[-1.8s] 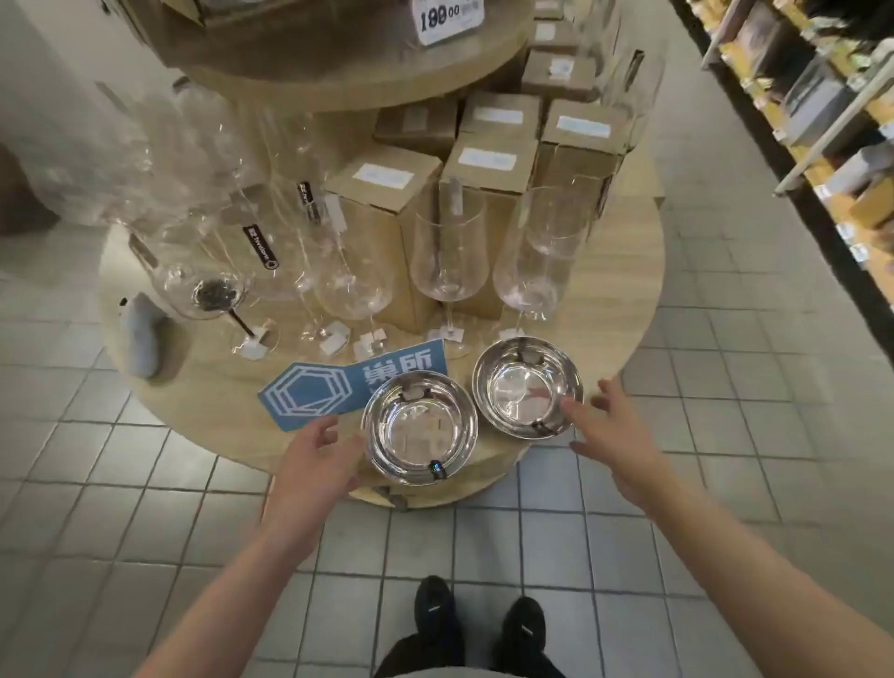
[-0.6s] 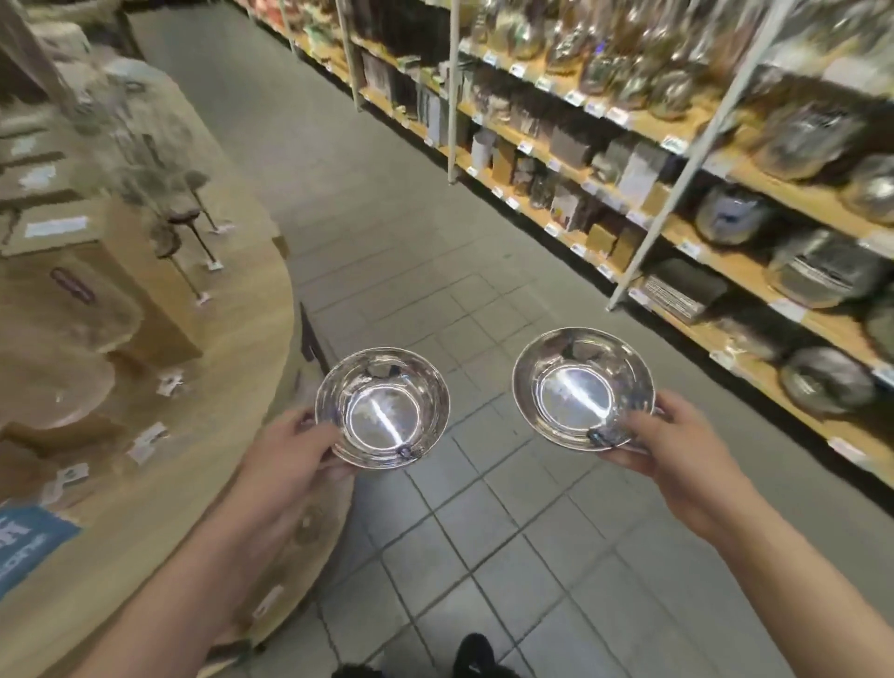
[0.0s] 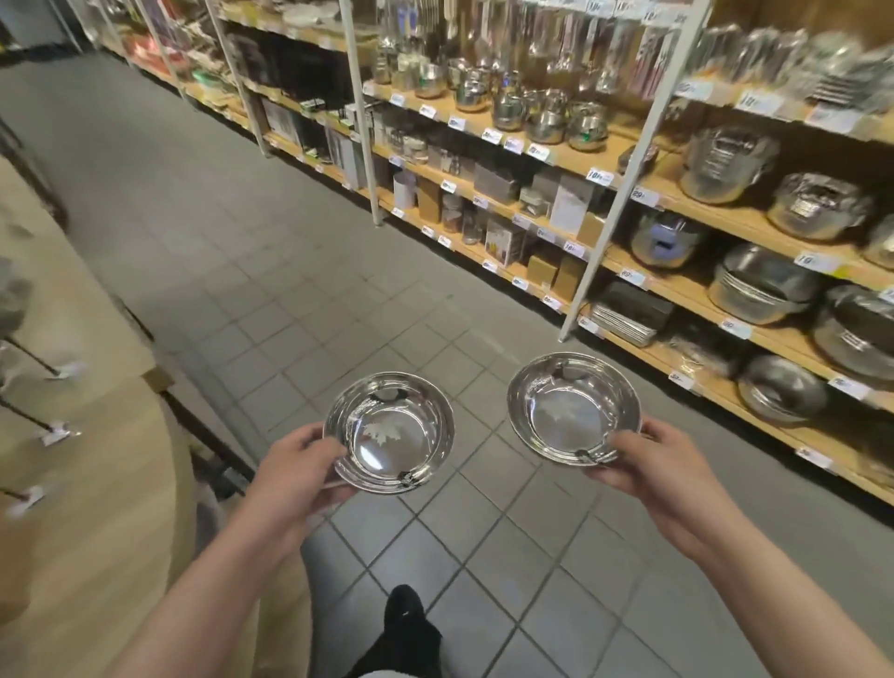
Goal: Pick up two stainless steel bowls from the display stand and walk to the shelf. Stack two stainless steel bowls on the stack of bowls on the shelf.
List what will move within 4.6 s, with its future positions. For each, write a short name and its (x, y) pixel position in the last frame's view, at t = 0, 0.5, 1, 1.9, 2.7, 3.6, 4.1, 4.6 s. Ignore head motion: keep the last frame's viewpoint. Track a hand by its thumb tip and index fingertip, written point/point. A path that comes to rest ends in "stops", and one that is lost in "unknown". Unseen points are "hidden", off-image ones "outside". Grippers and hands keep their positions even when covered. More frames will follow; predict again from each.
shiny steel bowl with sticker: (390, 432) (404, 281) (443, 163) (428, 96) (463, 105) (466, 116) (456, 98) (474, 108)
shiny steel bowl with sticker: (574, 408) (537, 276) (551, 166) (493, 96) (503, 85) (490, 101) (490, 100) (484, 96)
small steel bowl nested in a darker bowl: hidden hidden (471, 97) (471, 97) (471, 97) (471, 97) (474, 92) (492, 94)
left hand: (345, 451)/(355, 434) (373, 285)/(381, 273) (423, 166)/(429, 158) (413, 97)/(417, 91) (453, 104)/(458, 101) (457, 112)/(462, 112) (450, 97)/(464, 82) (464, 103)/(478, 96)
right hand: (600, 440)/(594, 424) (553, 296)/(555, 294) (562, 182)/(563, 181) (499, 105)/(499, 110) (501, 93)/(503, 93) (484, 104)/(489, 106) (484, 102)/(488, 108) (479, 98)/(485, 101)

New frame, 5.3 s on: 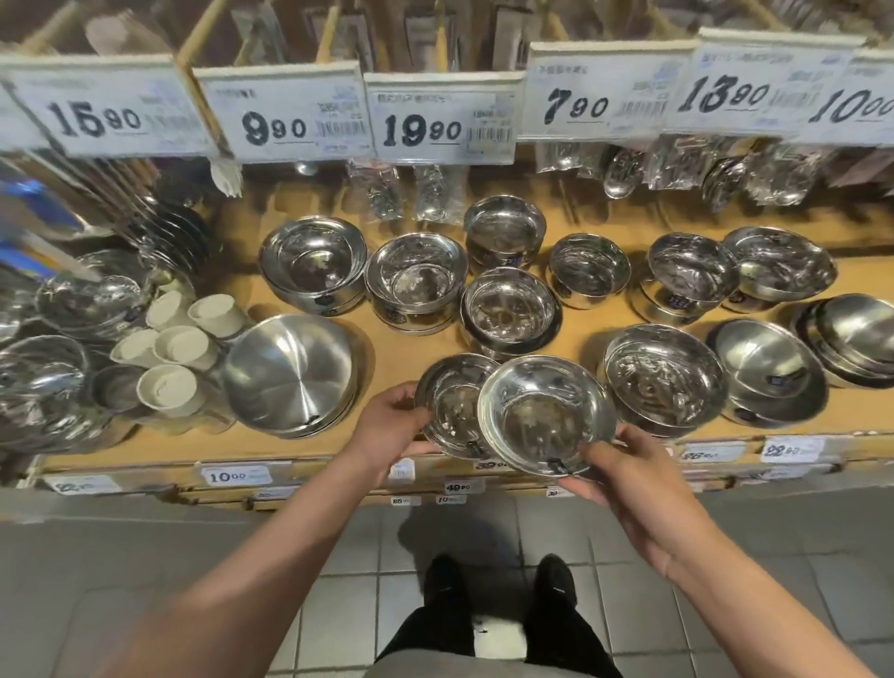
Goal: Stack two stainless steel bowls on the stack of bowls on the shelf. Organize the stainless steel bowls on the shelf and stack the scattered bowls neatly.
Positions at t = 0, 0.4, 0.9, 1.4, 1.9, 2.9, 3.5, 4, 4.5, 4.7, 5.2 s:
shiny steel bowl with sticker: (460, 404) (430, 394) hidden hidden hidden hidden hidden hidden hidden hidden hidden
shiny steel bowl with sticker: (546, 415) (503, 394) (466, 397) (463, 399) stops
left hand: (437, 418)/(443, 397) (416, 408)/(410, 389) (407, 399)/(418, 397) (418, 415)/(421, 397) (405, 390)/(400, 384) (402, 396)/(402, 401) (382, 450)/(397, 455) (387, 494)/(402, 500) (394, 504)/(404, 518) (382, 487)/(394, 490) (328, 373)/(335, 383)
right hand: (571, 449)/(571, 427) (528, 428)/(535, 411) (495, 395)/(500, 395) (505, 406)/(513, 406) (498, 421)/(513, 410) (526, 407)/(531, 402) (622, 433)/(605, 441) (634, 458)/(618, 464) (670, 466)/(652, 464) (639, 458)/(625, 456) (549, 314)/(547, 312)

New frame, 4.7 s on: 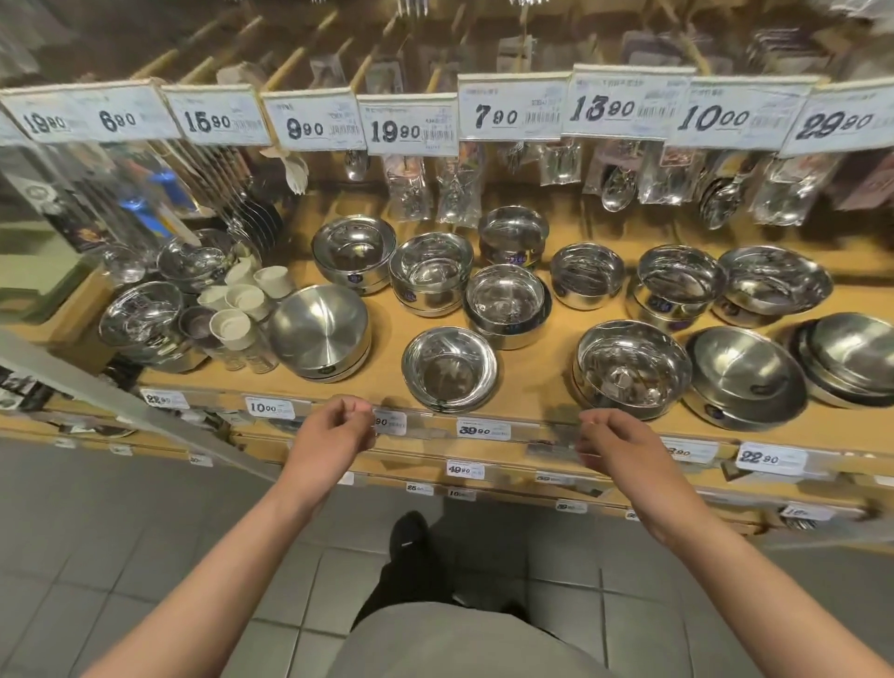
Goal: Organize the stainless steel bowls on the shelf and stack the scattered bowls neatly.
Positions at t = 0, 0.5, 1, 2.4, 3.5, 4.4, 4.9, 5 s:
wide brushed steel dish: (319, 330) (319, 330) (319, 330) (228, 386) (344, 344) stops
shiny steel bowl with sticker: hidden hidden hidden (335, 344) (492, 339) (456, 379) (450, 335) (449, 333)
left hand: (366, 414)/(374, 415) (338, 319)/(345, 332) (295, 324)/(300, 319) (181, 422)/(173, 415) (312, 369)/(307, 365) (428, 339)/(439, 330) (419, 379)/(411, 366) (420, 375)/(412, 363)
right hand: (585, 422)/(572, 419) (529, 299)/(528, 298) (459, 312)/(457, 307) (361, 334)/(373, 337) (520, 351)/(519, 356) (488, 337)/(483, 352) (465, 355)/(485, 348) (477, 359)/(488, 342)

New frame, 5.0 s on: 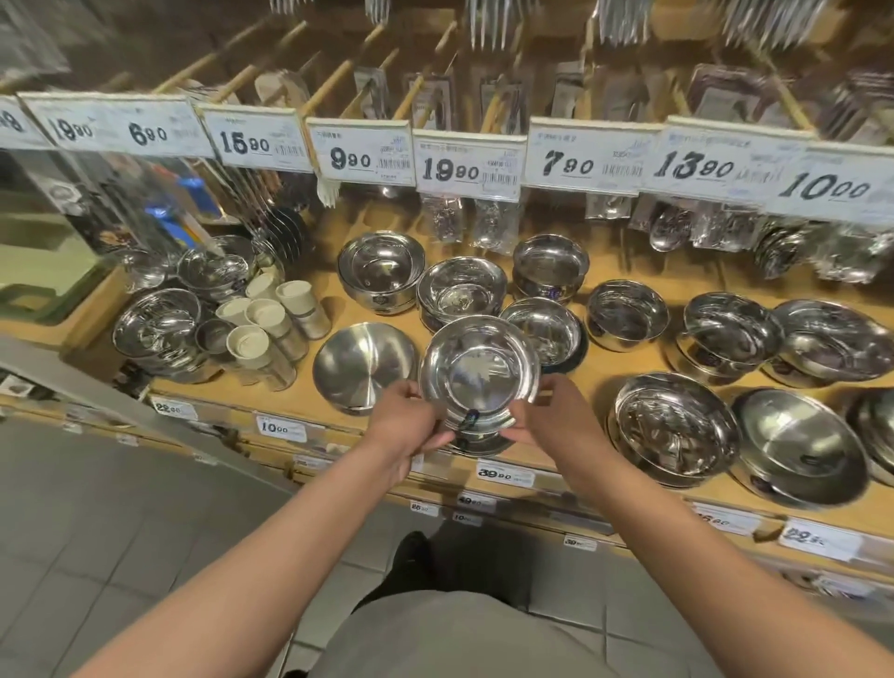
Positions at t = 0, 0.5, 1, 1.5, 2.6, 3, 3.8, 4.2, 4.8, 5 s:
shiny steel bowl with sticker: (479, 373) (479, 391) (472, 391) (474, 390) (511, 412) (511, 412) (511, 412) (511, 412) (511, 412) hidden
wide polished steel bowl: (673, 426) (673, 426) (673, 426) (673, 426) (673, 426) (674, 427) (847, 498) (835, 507) (661, 428) (638, 426)
shiny steel bowl with sticker: hidden hidden hidden hidden hidden hidden (668, 438) (658, 439) (537, 379) (483, 379)
left hand: (445, 417)/(437, 402) (433, 391)/(433, 392) (422, 403)/(422, 392) (420, 391)/(425, 380) (533, 396)/(542, 397) (523, 410)/(534, 417) (621, 431)/(609, 443) (618, 445)/(618, 435) (495, 390)/(492, 382) (446, 397)/(440, 383)
right hand: (508, 405)/(521, 388) (516, 407)/(513, 409) (514, 425)/(523, 419) (509, 428)/(525, 414) (718, 466)/(728, 463) (686, 463)/(683, 465) (866, 561)/(860, 542) (857, 574)/(860, 540) (687, 475)/(686, 457) (667, 468)/(665, 455)

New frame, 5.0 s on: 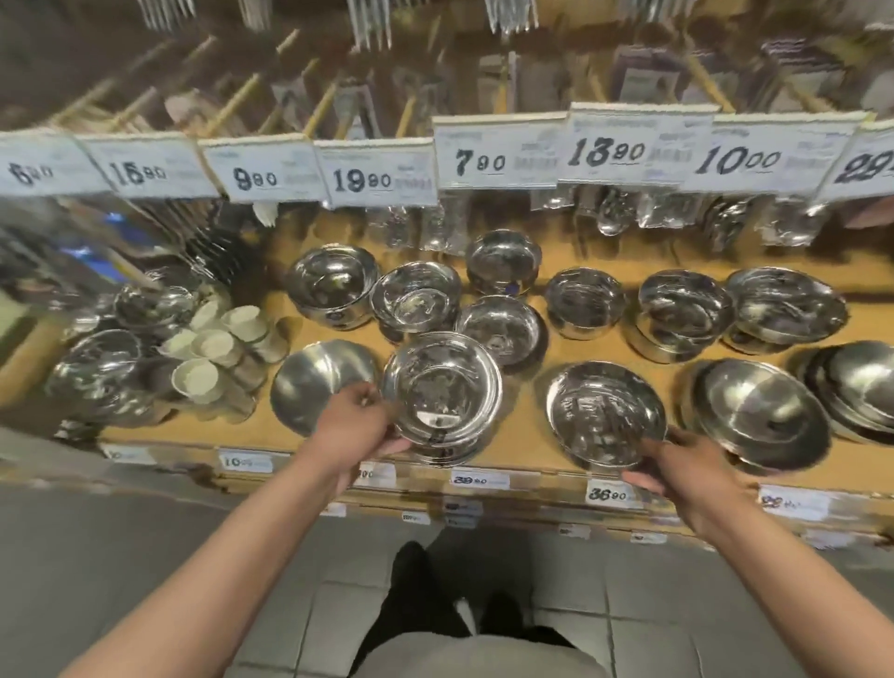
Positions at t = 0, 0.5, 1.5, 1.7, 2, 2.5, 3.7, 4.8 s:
shiny steel bowl with sticker: (441, 387) (428, 392) (437, 401) (438, 402) (441, 402) (443, 403) (439, 409) (439, 409)
left hand: (405, 410)/(400, 396) (393, 417)/(390, 410) (386, 411)/(382, 415) (392, 416)/(385, 398) (396, 417)/(392, 398) (392, 416)/(393, 396) (397, 381)/(381, 379) (733, 439)/(739, 438)
right hand: (638, 453)/(634, 440) (606, 408)/(630, 382) (478, 420)/(493, 399) (480, 419)/(496, 405) (478, 412)/(503, 388) (478, 411)/(491, 408) (638, 422)/(660, 407) (776, 416)/(793, 438)

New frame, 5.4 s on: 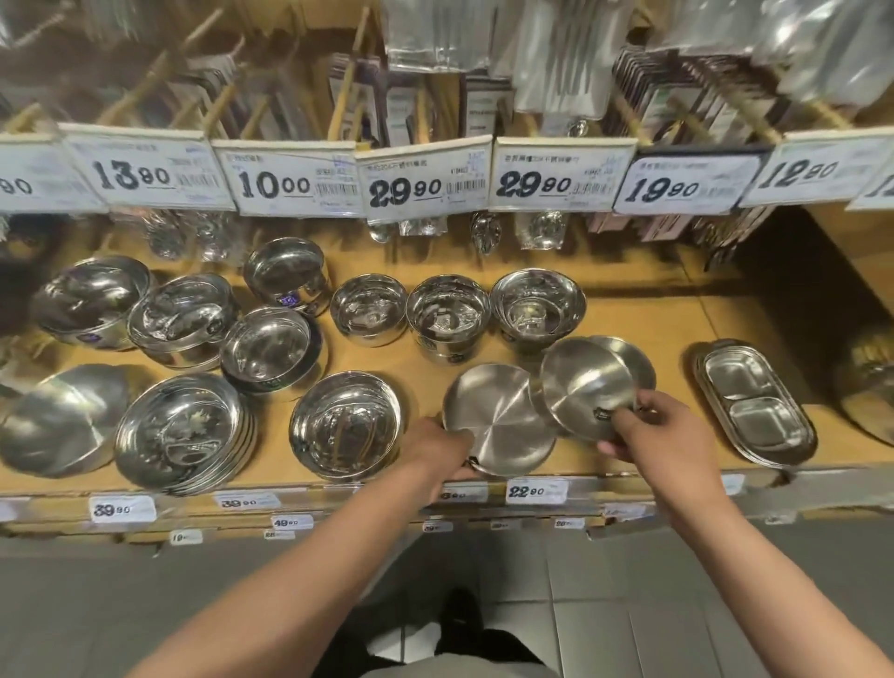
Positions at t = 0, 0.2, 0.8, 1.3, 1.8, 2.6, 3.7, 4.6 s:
small brushed steel bowl: (596, 387) (604, 395) (496, 425) (471, 423) stops
wide brushed steel dish: (499, 419) (487, 410) (313, 420) (258, 412) (96, 398) (20, 395) (37, 403) (13, 407)
left hand: (473, 437)/(467, 433) (461, 429)/(450, 431) (278, 475)/(287, 466) (225, 479)/(238, 463) (57, 471)/(64, 472) outside outside/(10, 421) (99, 451)/(104, 468)
right hand: (613, 416)/(605, 410) (633, 428)/(630, 407) (520, 440)/(527, 423) (405, 376)/(423, 350) (165, 401)/(178, 354) (92, 385)/(90, 378) (110, 397)/(100, 403) (231, 433)/(273, 424)

